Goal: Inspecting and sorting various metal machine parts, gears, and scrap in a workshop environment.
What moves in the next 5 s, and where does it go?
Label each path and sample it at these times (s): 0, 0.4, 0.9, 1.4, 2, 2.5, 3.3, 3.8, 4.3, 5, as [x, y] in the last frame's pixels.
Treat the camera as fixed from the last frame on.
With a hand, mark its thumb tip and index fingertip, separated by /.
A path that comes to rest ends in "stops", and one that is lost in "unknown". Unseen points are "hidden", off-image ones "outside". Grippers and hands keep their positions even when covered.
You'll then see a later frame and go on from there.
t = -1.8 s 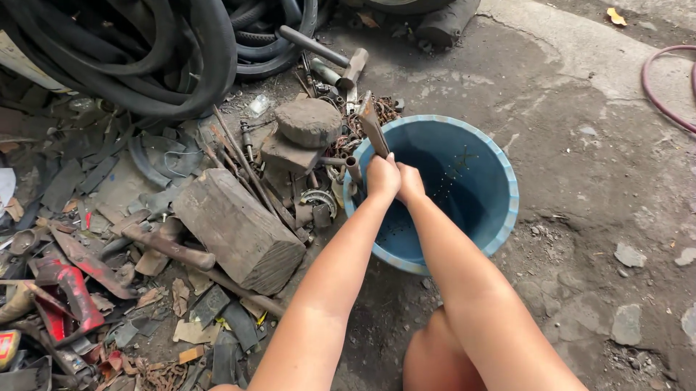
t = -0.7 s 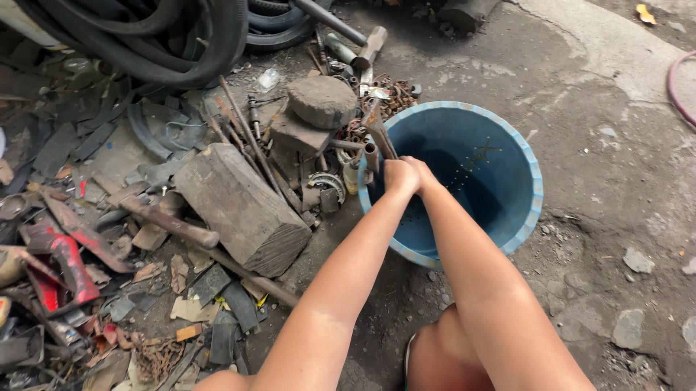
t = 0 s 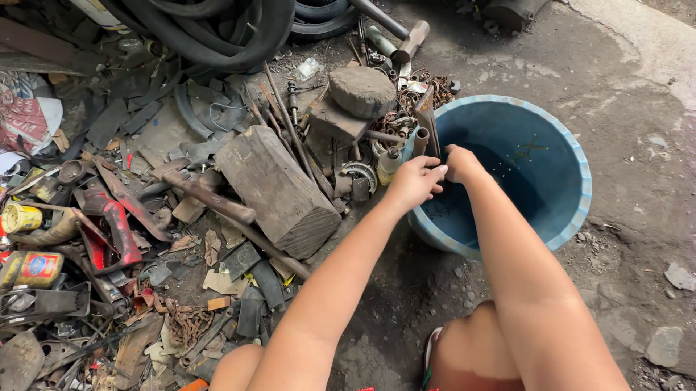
short flat rusty blade: [430, 133] [443, 120] stops
long round metal rod: [288, 119] [288, 119] [288, 119] [288, 119] [282, 117] [295, 114] [295, 84] [267, 80] [333, 77] [584, 40]
left hand: [445, 168]/[440, 162] [364, 140]/[353, 128] [303, 166]/[301, 155] [316, 187]/[291, 160] [305, 188]/[292, 171] [303, 190]/[287, 170] [312, 196]/[288, 167] [307, 192]/[287, 165] [355, 133]/[347, 104] [468, 156]/[465, 132]
right hand: [444, 173]/[446, 148] [454, 82]/[458, 61] [337, 148]/[336, 141] [327, 167]/[332, 163] [324, 170]/[335, 158] [331, 164]/[339, 157] [333, 155]/[342, 145] [318, 128]/[325, 113] [356, 103]/[366, 84] [502, 124]/[516, 113]

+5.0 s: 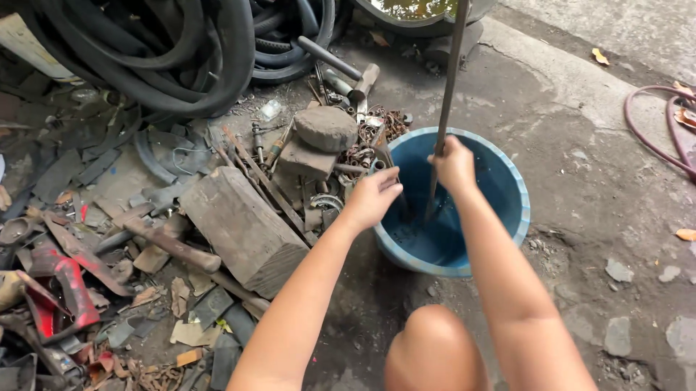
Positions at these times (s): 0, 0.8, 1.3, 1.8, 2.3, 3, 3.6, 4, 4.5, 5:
long round metal rod: [447, 103] [361, 129] [357, 146] [360, 131] stops
long flat metal bar: [266, 185] [266, 185] [266, 185] [266, 185] [266, 185] [266, 185] [280, 166] [258, 144] [238, 116] [451, 111]
left hand: [400, 188]/[397, 168] [407, 197]/[394, 171] [398, 199]/[400, 200] [368, 198]/[365, 189] [332, 196]/[324, 187] [303, 211]/[296, 194] [299, 223]/[299, 203] [296, 184]/[293, 185] [271, 131]/[277, 124] [445, 156]/[443, 133]
right hand: [428, 158]/[438, 148] [403, 177]/[407, 172] [403, 186]/[410, 175] [418, 163]/[420, 156] [365, 126]/[371, 118] [323, 208]/[322, 204] [328, 208]/[330, 206] [315, 187]/[320, 185] [343, 180]/[346, 162] [439, 168]/[450, 159]

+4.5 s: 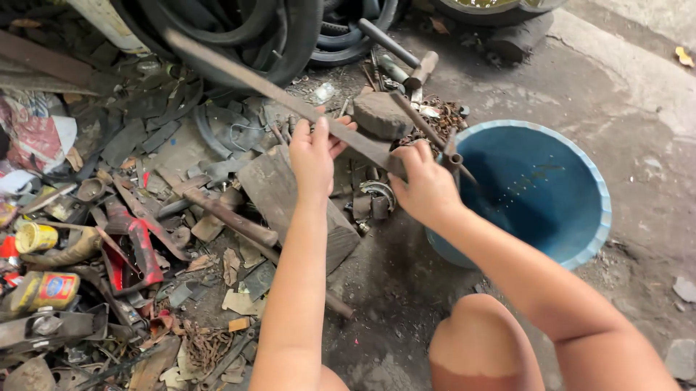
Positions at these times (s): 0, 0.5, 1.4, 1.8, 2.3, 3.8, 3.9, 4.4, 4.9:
long flat metal bar: [294, 104] [541, 112] [493, 147] stops
thick pointed metal bar: [282, 137] [282, 137] [282, 137] [282, 137] [282, 137] [313, 173] [313, 176] [318, 173] [328, 153]
left hand: [321, 120]/[326, 112] [509, 159]/[510, 133] [449, 189]/[446, 192] [375, 202]/[365, 189] [343, 211]/[322, 195] [306, 202]/[267, 188] [305, 203]/[265, 189] [312, 199]/[283, 180] [335, 191]/[326, 190]
right hand: [393, 177]/[398, 158] [497, 170]/[510, 161] [494, 192]/[507, 187] [501, 106]/[513, 91] [356, 164]/[352, 159] [328, 203]/[336, 205] [331, 212]/[340, 206] [334, 197]/[342, 201] [368, 201]/[375, 198]

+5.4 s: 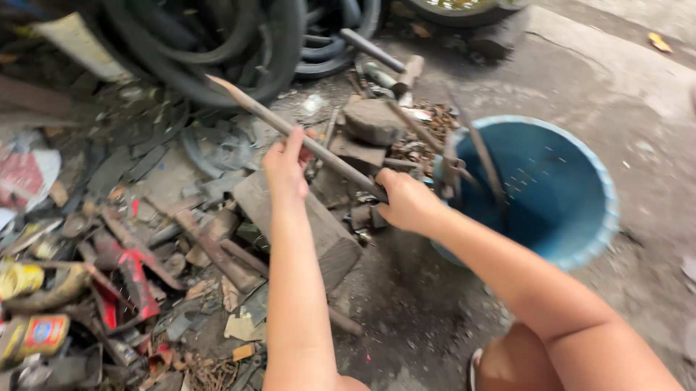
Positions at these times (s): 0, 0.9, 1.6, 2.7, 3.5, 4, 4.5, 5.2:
short flat rusty blade: [450, 157] [450, 157] [440, 161] hidden [487, 149] stops
long round metal rod: [426, 136] [426, 136] [453, 94] [447, 108] stops
long flat metal bar: [484, 157] [484, 157] [461, 114] [496, 108] stops
thick pointed metal bar: [304, 141] [468, 143] [463, 174] [489, 153] stops
bent metal rod: [303, 166] [303, 166] [303, 166] [303, 166] [303, 166] [303, 166] [306, 163] [317, 153]
tubular socket wrench: [454, 174] [454, 174] [454, 174] [459, 183] [431, 170] stops
left hand: [297, 131]/[303, 135] [465, 181]/[453, 191] [450, 125]/[443, 99] [432, 154]/[413, 126] [327, 207]/[301, 189] [326, 190]/[286, 193] [321, 192]/[273, 204] [327, 191]/[279, 198]
right hand: [380, 204]/[382, 179] [459, 172]/[464, 161] [458, 206]/[469, 202] [439, 189]/[463, 192] [344, 179]/[352, 179] [332, 186]/[341, 194] [329, 185]/[337, 187] [337, 168]/[341, 168]

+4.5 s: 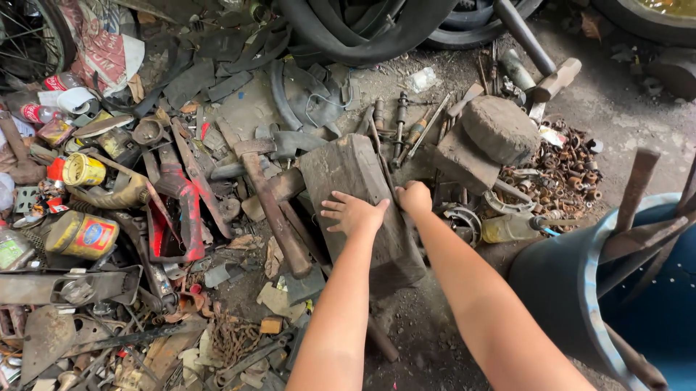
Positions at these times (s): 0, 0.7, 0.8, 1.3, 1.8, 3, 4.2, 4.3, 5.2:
bent metal rod: [384, 163] [399, 154] [398, 154] [438, 198] outside [647, 280] [661, 270] stops
left hand: [387, 202]/[329, 194] [394, 202]/[338, 188] [393, 202]/[338, 189] [414, 211]/[412, 185] outside [596, 256]/[604, 243] [403, 265]/[403, 224] [394, 260]/[383, 216] [358, 218]/[331, 218]
right hand: [394, 189]/[401, 194] [410, 174]/[414, 174] [412, 175]/[416, 174] [457, 229]/[458, 222] [689, 366]/[683, 351] [583, 287]/[592, 306] [453, 268]/[462, 276] [434, 257]/[442, 265] [386, 231]/[400, 203]

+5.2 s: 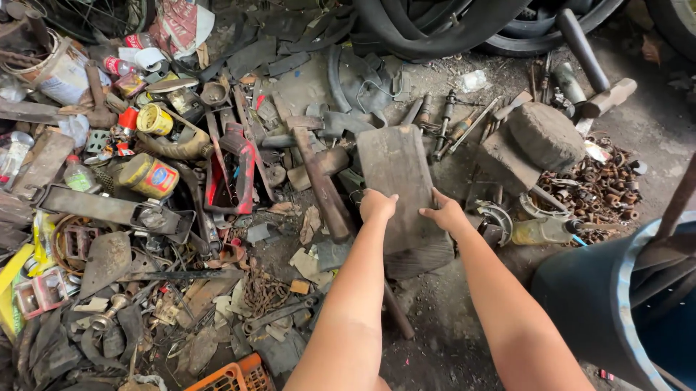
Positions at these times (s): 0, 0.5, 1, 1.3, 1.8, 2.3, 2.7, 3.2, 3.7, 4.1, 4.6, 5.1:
metal axle shaft with fittings: [446, 122] [446, 122] [446, 122] [423, 117] [404, 143] [480, 235] outside outside outside outside outside hidden
large wooden block: [405, 200] [390, 201] stops
rusty brown-handled hammer: [321, 182] [321, 182] [321, 182] [321, 182] [321, 182] [321, 182] [321, 182] [321, 182] [321, 182] [321, 182] [321, 182] [320, 215]
left hand: [395, 197]/[369, 194] [400, 192]/[365, 156] [403, 198]/[360, 169] [401, 193]/[357, 165] [389, 182]/[354, 162] [428, 158]/[437, 169] outside outside [664, 282]/[658, 281] [679, 302]/[667, 292] [499, 292]/[494, 296] [347, 239]/[342, 247]
right hand: [420, 211]/[436, 188] [414, 191]/[419, 190] [422, 155]/[423, 152] [417, 149]/[427, 152] [428, 175]/[421, 170] [509, 264]/[495, 241] outside/[682, 328] outside [694, 303]/[687, 283] outside [528, 293]/[524, 282] [395, 262]/[403, 256]

